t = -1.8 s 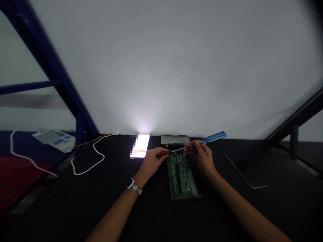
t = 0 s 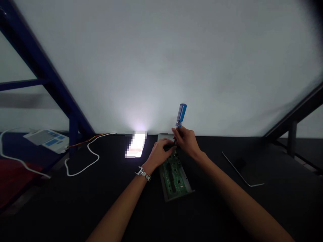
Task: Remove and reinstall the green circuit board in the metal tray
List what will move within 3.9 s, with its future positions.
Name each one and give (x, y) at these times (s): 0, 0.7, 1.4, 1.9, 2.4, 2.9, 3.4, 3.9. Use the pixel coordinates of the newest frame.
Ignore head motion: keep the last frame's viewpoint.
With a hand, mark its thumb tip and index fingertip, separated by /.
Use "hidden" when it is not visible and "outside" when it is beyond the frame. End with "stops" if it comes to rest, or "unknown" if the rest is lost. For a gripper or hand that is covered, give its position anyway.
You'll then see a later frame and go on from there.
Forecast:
right hand: (173, 130)/(175, 137) (172, 132)/(174, 138) (172, 136)/(178, 140) (174, 136)/(173, 137) (174, 135)/(171, 133) (172, 134)/(180, 138) (176, 135)/(177, 137) (176, 130)/(174, 129)

